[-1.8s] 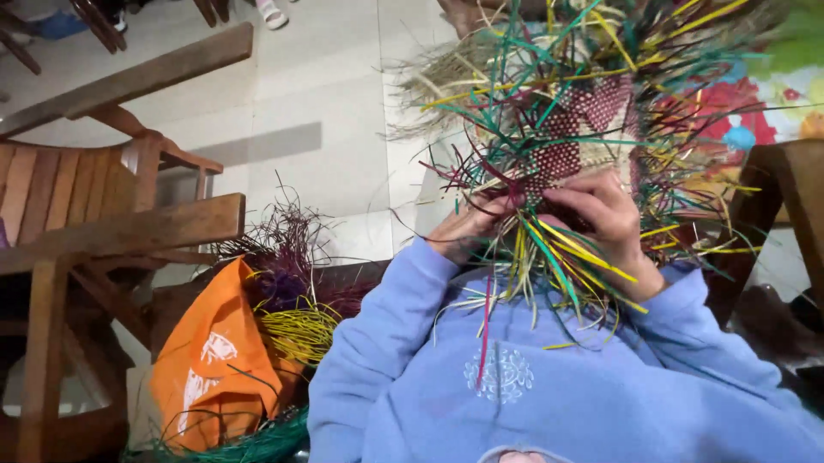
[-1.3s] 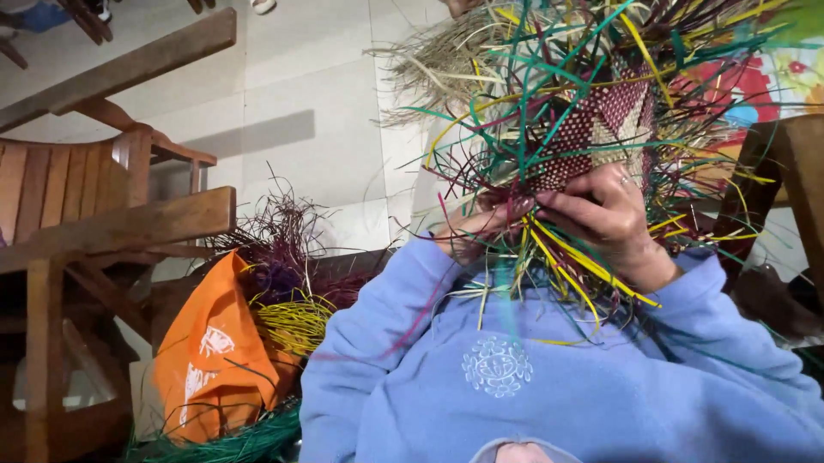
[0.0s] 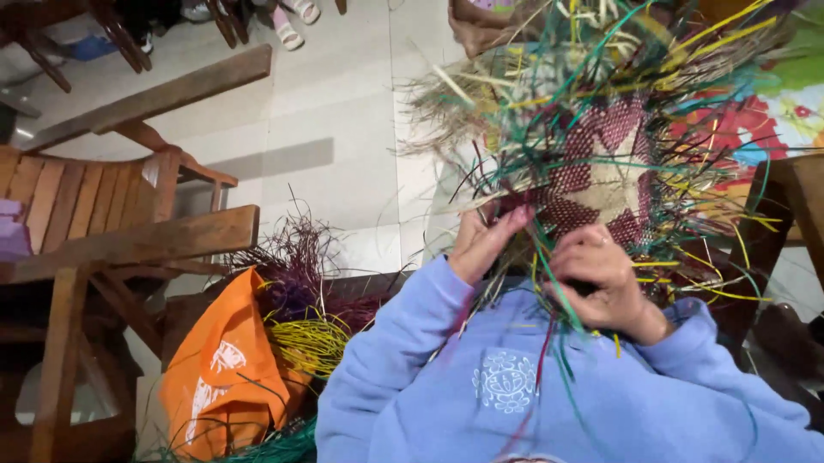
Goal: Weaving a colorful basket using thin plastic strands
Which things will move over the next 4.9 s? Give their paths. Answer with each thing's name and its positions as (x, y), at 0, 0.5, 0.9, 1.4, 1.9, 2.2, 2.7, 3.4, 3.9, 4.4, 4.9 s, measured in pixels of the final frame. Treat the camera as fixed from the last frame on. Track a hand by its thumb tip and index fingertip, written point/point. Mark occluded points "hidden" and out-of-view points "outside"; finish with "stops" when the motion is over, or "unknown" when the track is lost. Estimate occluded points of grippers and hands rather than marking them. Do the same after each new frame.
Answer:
partly woven maroon and cream star-patterned basket with loose colorful strands: (599, 174) (602, 163) (605, 170) (605, 191) (601, 176) (621, 167) (619, 167) (607, 171) (601, 192) (599, 196) (600, 182)
left hand: (528, 208)/(532, 205) (533, 217)/(536, 214) (543, 216)/(544, 213) (542, 217)/(541, 214) (544, 208)/(547, 207) (556, 212)/(552, 209) (557, 227)/(548, 219) (545, 222)/(538, 213) (539, 225)/(537, 208) (531, 233)/(527, 230) (518, 219)/(525, 216)
right hand: (542, 284)/(552, 285) (533, 226)/(566, 159) (464, 158)/(444, 104) (601, 71)/(603, 70) (607, 277)/(608, 265) (569, 231)/(567, 221) (560, 222)/(560, 211) (551, 227)/(555, 217) (502, 307)/(514, 283) (474, 324)/(477, 317) (549, 310)/(533, 300)

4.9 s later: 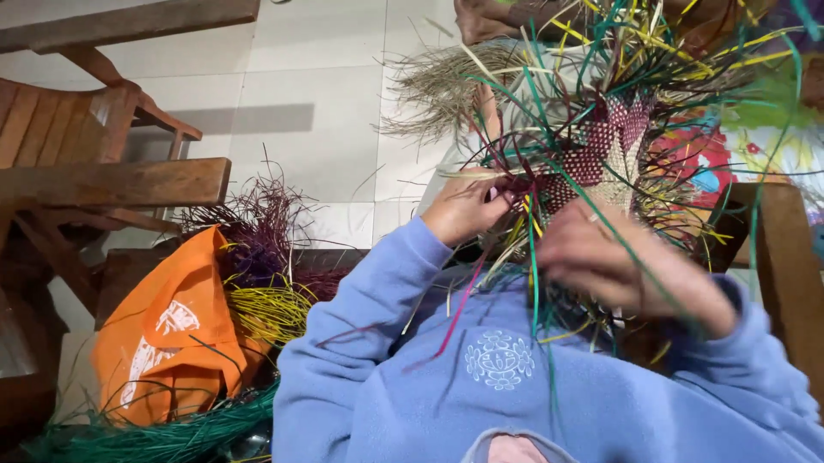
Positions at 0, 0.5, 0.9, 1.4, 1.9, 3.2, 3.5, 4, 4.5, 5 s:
partly woven maroon and cream star-patterned basket with loose colorful strands: (605, 161) (611, 156) (611, 151) (618, 148) (618, 149) (615, 152) (616, 151) (616, 149) (609, 150) (604, 153)
left hand: (513, 195)/(518, 194) (519, 197)/(525, 195) (531, 198)/(531, 195) (523, 203)/(527, 201) (527, 201)/(525, 193) (527, 190)/(530, 192) (530, 202)/(526, 202) (531, 192)/(531, 186) (530, 186)/(524, 192) (540, 207)/(537, 196)
right hand: (548, 276)/(531, 267) (561, 201)/(557, 188) (548, 198)/(548, 200) (539, 186)/(538, 188) (539, 183)/(532, 184) (550, 210)/(544, 201) (544, 184)/(530, 179) (536, 181)/(538, 165) (560, 218)/(563, 224) (534, 243)/(554, 225)

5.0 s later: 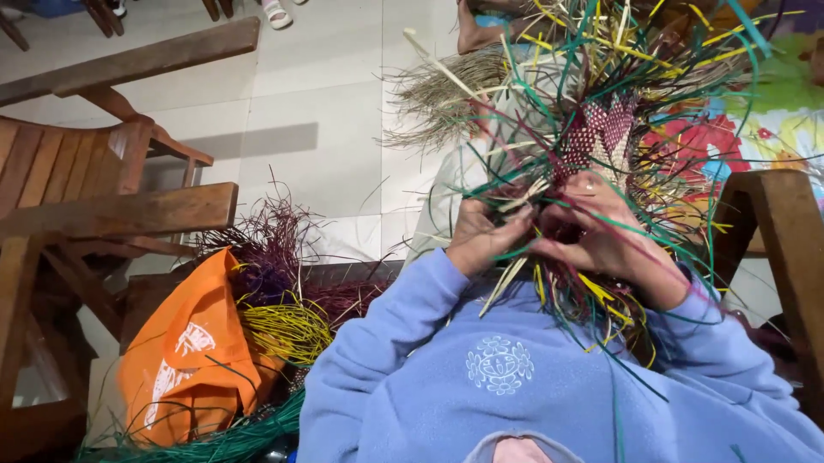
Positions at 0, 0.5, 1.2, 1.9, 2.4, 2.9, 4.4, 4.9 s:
partly woven maroon and cream star-patterned basket with loose colorful strands: (594, 154) (595, 155) (594, 154) (591, 154) (589, 175) (595, 157) stops
left hand: (535, 211)/(531, 200) (532, 203)/(527, 200) (521, 201)/(517, 195) (520, 207)/(522, 199) (520, 199)/(512, 193) (508, 208)/(505, 201) (451, 233)/(445, 231) (510, 198)/(504, 192)
right hand: (529, 247)/(549, 228) (530, 244)/(552, 233) (528, 226)/(534, 186) (526, 219)/(524, 211) (466, 274)/(471, 270) (551, 236)/(547, 213) (525, 220)/(536, 188) (524, 218)/(534, 183)

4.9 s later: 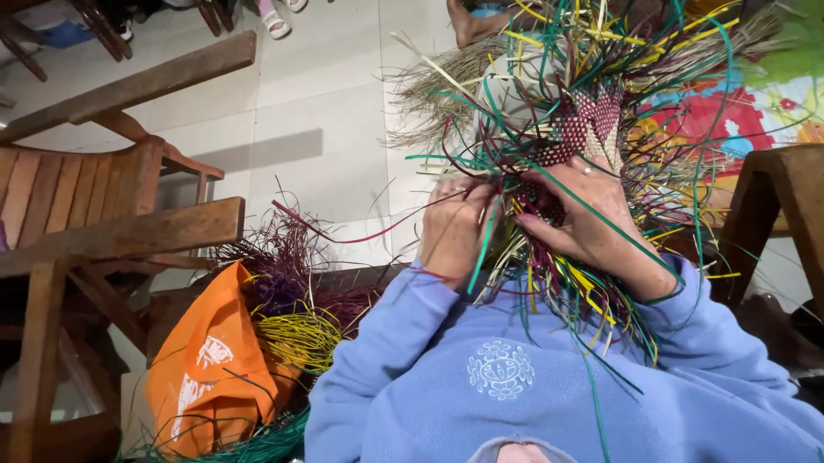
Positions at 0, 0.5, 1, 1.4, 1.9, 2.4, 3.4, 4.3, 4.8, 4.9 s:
left hand: (502, 197)/(497, 191) (507, 197)/(510, 195) (509, 206)/(505, 207) (501, 202)/(502, 211) (518, 201)/(510, 194) (515, 193)/(515, 195) (512, 188)/(511, 185) (516, 194)/(511, 184) (521, 197)/(513, 182) (523, 191)/(514, 184)
right hand: (518, 217)/(526, 180) (537, 204)/(532, 194) (513, 194)/(519, 190) (524, 206)/(530, 201) (508, 184)/(511, 182) (518, 196)/(524, 188) (520, 192)/(516, 183) (805, 221)/(644, 306) (520, 201)/(513, 185) (518, 197)/(511, 183)

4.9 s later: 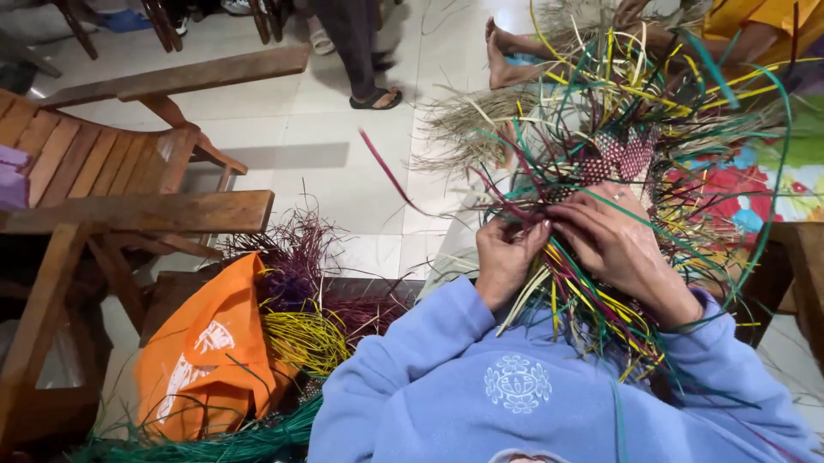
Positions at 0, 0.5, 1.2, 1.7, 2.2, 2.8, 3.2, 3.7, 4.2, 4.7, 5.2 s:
partly woven maroon and cream star-patterned basket with loose colorful strands: (615, 185) (614, 190) (615, 210) (619, 193) (617, 189) stops
left hand: (553, 222)/(544, 215) (550, 218)/(548, 213) (560, 227)/(544, 226) (532, 226)/(544, 208) (544, 219)/(545, 214) (542, 219)/(548, 219) (550, 212)/(544, 215) (544, 220)/(540, 218) stops
right hand: (554, 223)/(549, 210) (559, 231)/(553, 223) (494, 294)/(482, 288) (580, 224)/(577, 212) (561, 222)/(550, 212) (569, 236)/(560, 223) (567, 229)/(554, 230) (553, 220)/(546, 215) (555, 212)/(542, 199) (563, 237)/(552, 231) (560, 214)/(554, 210)

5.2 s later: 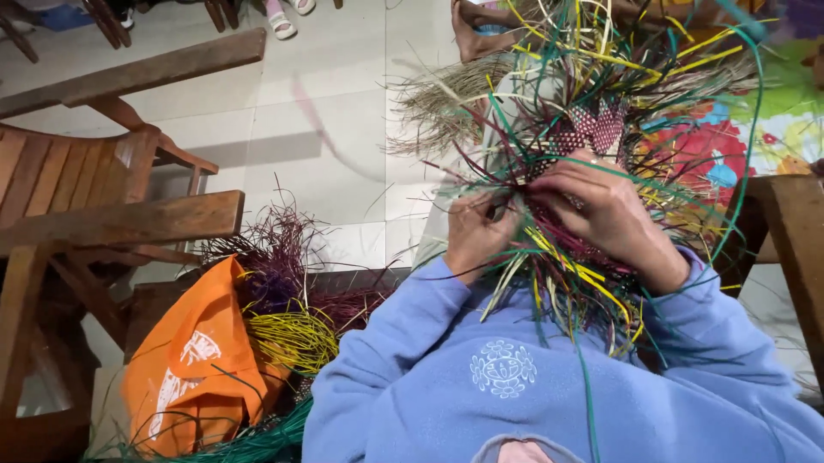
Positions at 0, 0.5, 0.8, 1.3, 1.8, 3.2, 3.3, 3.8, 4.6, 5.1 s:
partly woven maroon and cream star-patterned basket with loose colorful strands: (587, 159) (586, 160) (589, 161) (590, 162) (593, 185) (587, 162) (588, 159) (589, 160) (588, 164) (583, 165)
right hand: (536, 194)/(529, 190) (538, 213)/(528, 210) (550, 215)/(540, 212) (536, 196)/(527, 187) (476, 297)/(471, 296) (542, 204)/(532, 199) (534, 193)/(527, 188) (536, 198)/(528, 190) (530, 193)/(528, 182) (546, 233)/(544, 224)

